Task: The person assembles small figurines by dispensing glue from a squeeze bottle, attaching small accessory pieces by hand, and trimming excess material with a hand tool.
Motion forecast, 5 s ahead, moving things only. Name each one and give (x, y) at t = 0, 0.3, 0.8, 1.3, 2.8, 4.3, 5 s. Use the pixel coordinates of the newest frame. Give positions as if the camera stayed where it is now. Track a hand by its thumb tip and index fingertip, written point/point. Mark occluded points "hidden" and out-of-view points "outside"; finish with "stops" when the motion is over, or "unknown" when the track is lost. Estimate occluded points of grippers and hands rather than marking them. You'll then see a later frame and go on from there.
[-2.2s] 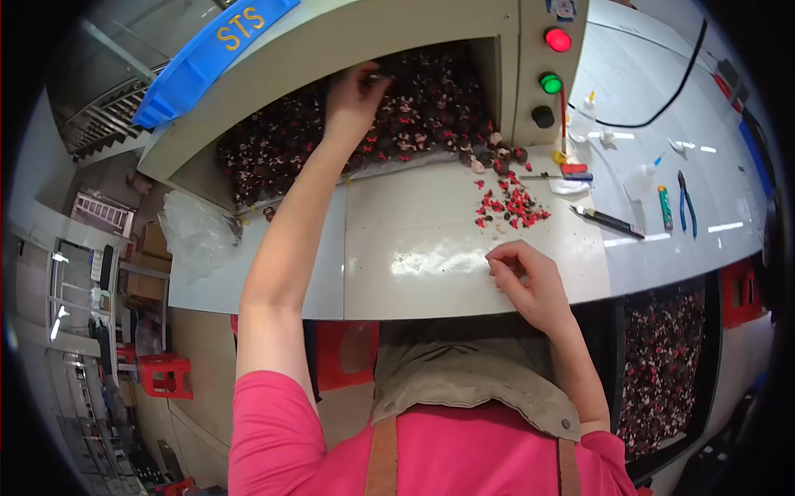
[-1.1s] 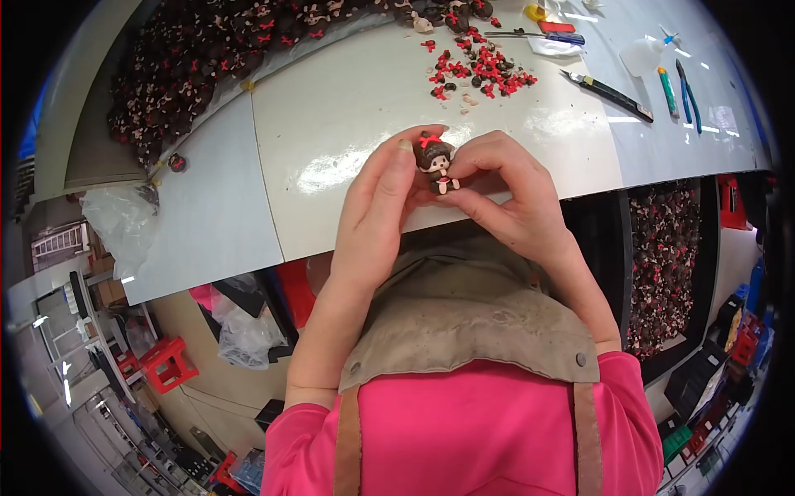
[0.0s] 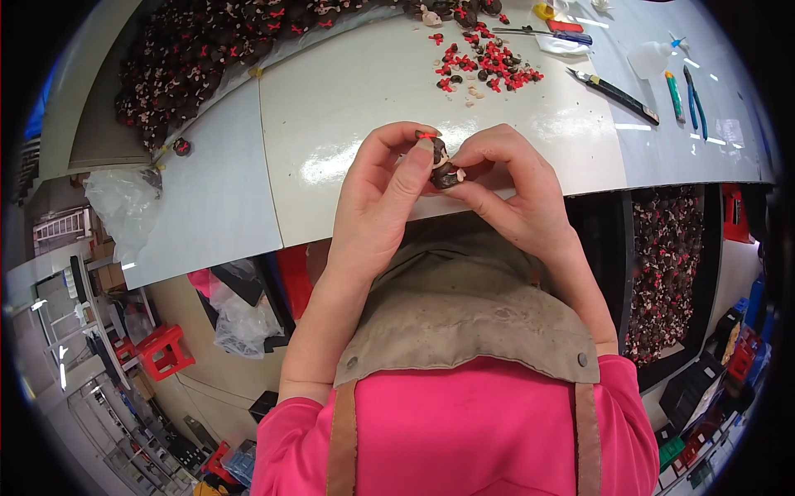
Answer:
small brown figurine with red bow: (441, 162) (444, 170) (450, 178) (453, 179) (448, 158) (433, 178) (430, 166)
left hand: (416, 145)/(429, 127) (423, 145)/(442, 140) (425, 145)/(446, 151) (426, 134)/(447, 153) (430, 157)/(442, 122) (408, 140)/(416, 104) (398, 136)/(406, 100)
right hand: (454, 190)/(460, 159) (450, 201)/(460, 163) (451, 207)/(466, 169) (453, 205)/(467, 162) (453, 183)/(470, 152) (428, 201)/(439, 177) (418, 200)/(429, 176)

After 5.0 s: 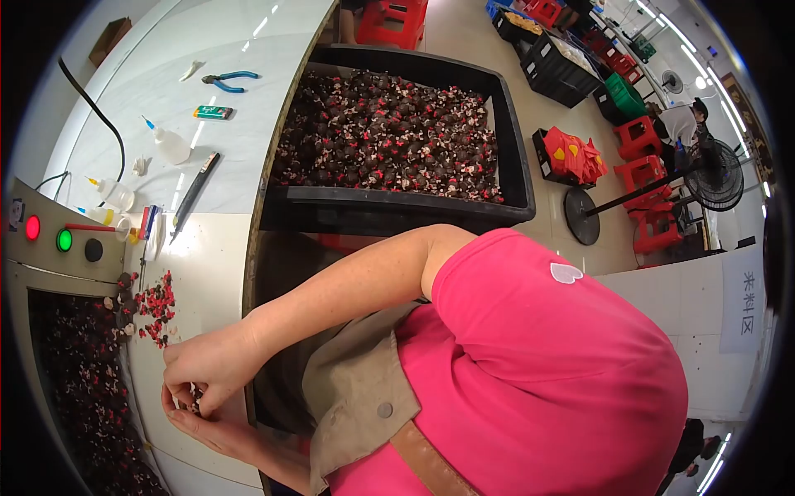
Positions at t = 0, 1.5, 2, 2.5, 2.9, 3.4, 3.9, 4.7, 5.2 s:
small brown figurine with red bow: (196, 396) (203, 399) (204, 399) (187, 368) (195, 381) stops
glue squeeze bottle with blue nozzle: (171, 146) (171, 146) (171, 146) (171, 146) (173, 142) (178, 184) (208, 292) (209, 311) (204, 308)
left hand: (171, 412)/(164, 386) (175, 405)/(180, 375) (175, 404)/(180, 371) (182, 378)/(174, 354) (197, 387)/(177, 368) (198, 389)/(173, 368) (200, 391)/(174, 366) stops
right hand: (209, 415)/(199, 401) (222, 403)/(200, 389) (223, 404)/(202, 391) (209, 365)/(181, 348) (161, 158)/(171, 129) (178, 215)/(164, 198) (225, 323)/(195, 299) (225, 331)/(195, 314) (218, 325)/(194, 308)

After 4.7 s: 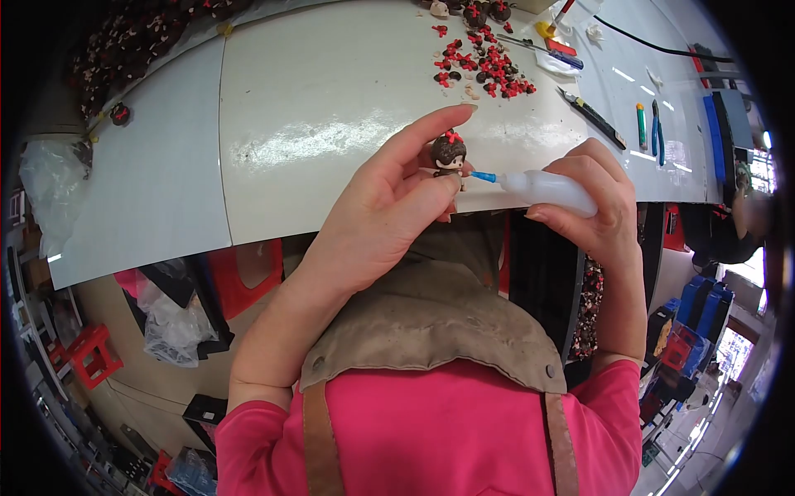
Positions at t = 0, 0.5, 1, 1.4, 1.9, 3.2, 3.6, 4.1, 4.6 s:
small brown figurine with red bow: (450, 157) (452, 158) (454, 158) (460, 153) (458, 144) (466, 166) (465, 173) stops
glue squeeze bottle with blue nozzle: (549, 191) (554, 186) (611, 71) stops
small white wiping cloth: (558, 64) (558, 64) (558, 64) (558, 64) (448, 169) (502, 119) stops
left hand: (451, 182)/(460, 114) (462, 192)/(463, 111) (459, 188)/(466, 113) (466, 184)/(467, 102) (467, 193)/(465, 108) (462, 193)/(477, 122) (465, 193)/(484, 145) (459, 191)/(473, 145) (467, 184)/(479, 142)
right hand: (528, 213)/(550, 174) (538, 206)/(555, 172) (606, 68)/(614, 65) (602, 81)/(599, 70) (502, 182)/(476, 163) (488, 187)/(491, 171) (483, 187)/(487, 172) (483, 182)/(482, 168) (487, 190)/(483, 175)

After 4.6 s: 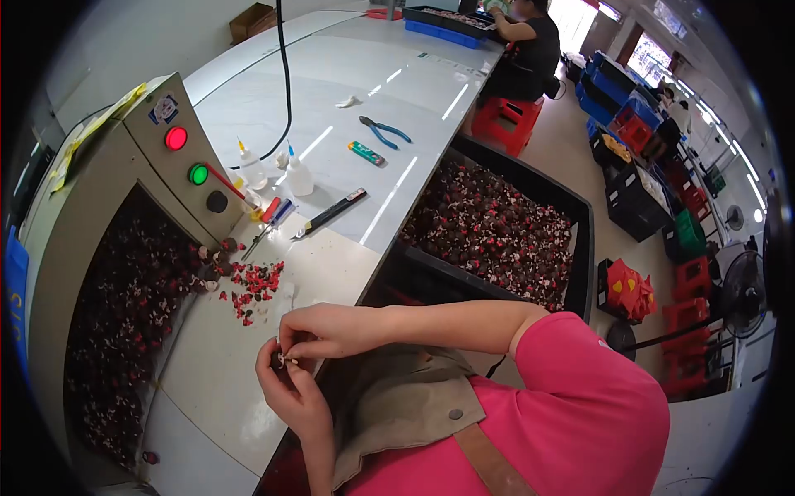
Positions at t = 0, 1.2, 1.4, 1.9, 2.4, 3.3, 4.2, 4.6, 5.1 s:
left hand: (287, 364)/(272, 341) (285, 366)/(258, 333) stops
right hand: (292, 358)/(291, 350) (297, 360)/(277, 352) (297, 359)/(277, 351) (296, 360)/(277, 352) (298, 360)/(278, 351) (297, 360)/(278, 352) (294, 355)/(276, 348) stops

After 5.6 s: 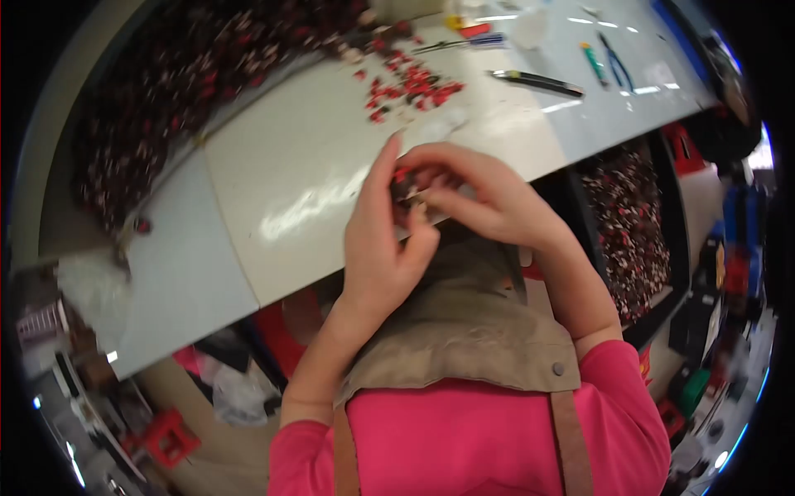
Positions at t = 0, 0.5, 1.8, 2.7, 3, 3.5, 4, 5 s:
left hand: (416, 215)/(389, 142) (414, 212)/(386, 138) (411, 215)/(385, 139) (414, 214)/(388, 139) (415, 215)/(389, 141) (414, 213)/(383, 138) (403, 211)/(376, 132) (410, 219)/(397, 142)

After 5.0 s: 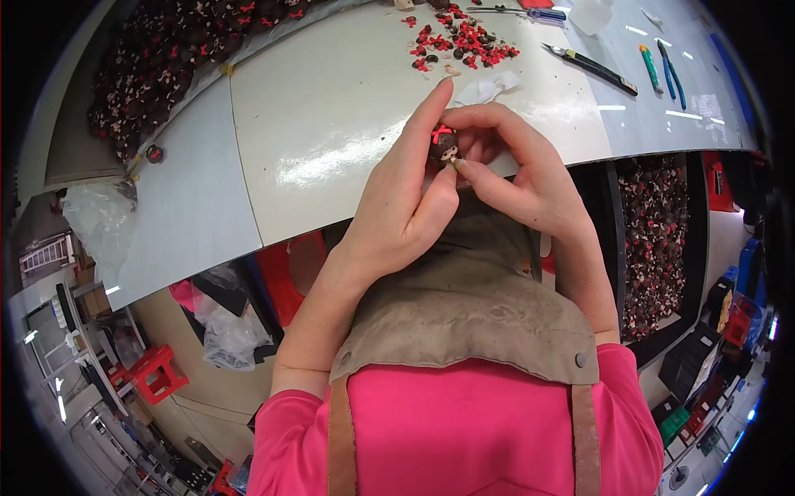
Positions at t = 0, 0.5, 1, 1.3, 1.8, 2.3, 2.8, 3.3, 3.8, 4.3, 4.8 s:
right hand: (467, 168)/(448, 121) (468, 167)/(449, 121) (465, 162)/(467, 146) (466, 161)/(468, 147) (469, 161)/(465, 149) (471, 160)/(476, 147) (472, 164)/(468, 148) (476, 158)/(473, 141) (471, 160)/(469, 146) (469, 163)/(468, 148) (466, 165)/(462, 148)

